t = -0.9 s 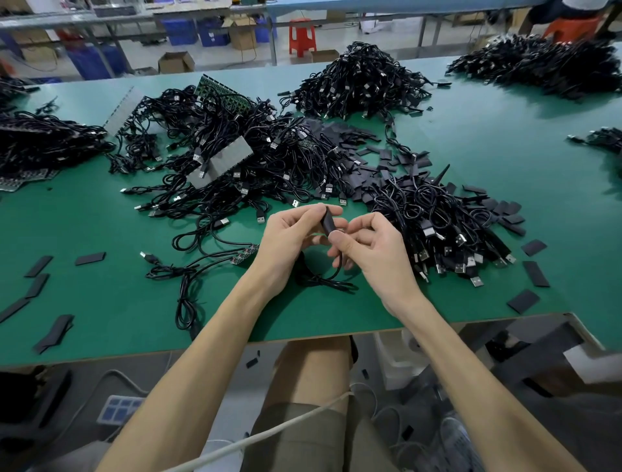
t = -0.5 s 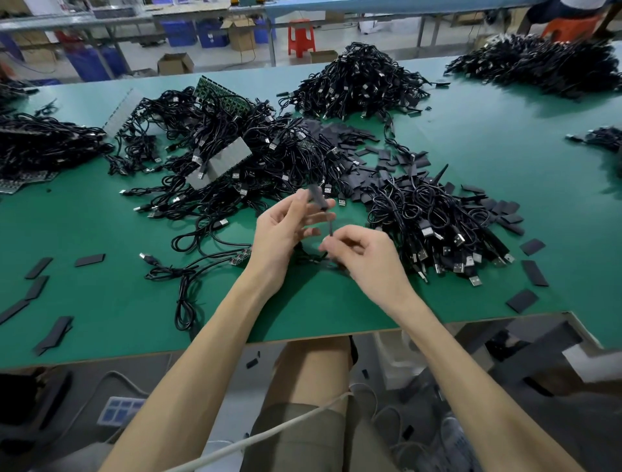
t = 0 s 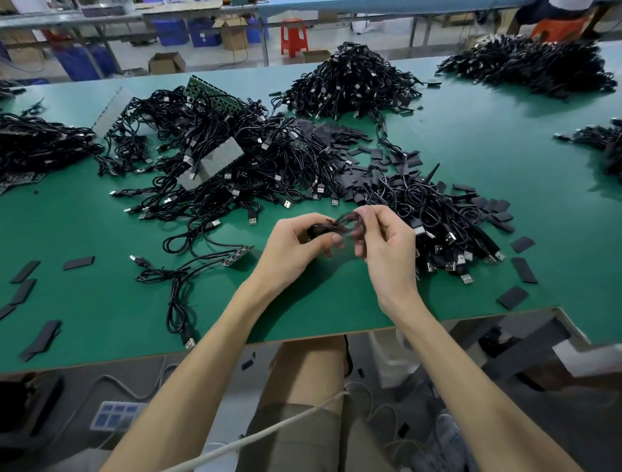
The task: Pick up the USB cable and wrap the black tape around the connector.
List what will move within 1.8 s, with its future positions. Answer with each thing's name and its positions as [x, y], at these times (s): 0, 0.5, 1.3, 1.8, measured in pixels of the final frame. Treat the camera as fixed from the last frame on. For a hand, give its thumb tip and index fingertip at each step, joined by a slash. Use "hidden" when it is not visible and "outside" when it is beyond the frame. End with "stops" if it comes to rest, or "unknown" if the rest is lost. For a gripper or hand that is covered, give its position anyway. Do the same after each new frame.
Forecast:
black USB cable with sleeved connector: [337, 228] [307, 234] [363, 230] [360, 238]
left hand: [337, 238]/[339, 231] [317, 210]/[326, 216] [382, 195]/[377, 214] [396, 198]/[375, 214]
right hand: [365, 208]/[350, 221] [333, 235]/[330, 231] [337, 253]/[334, 249] [338, 253]/[338, 248]

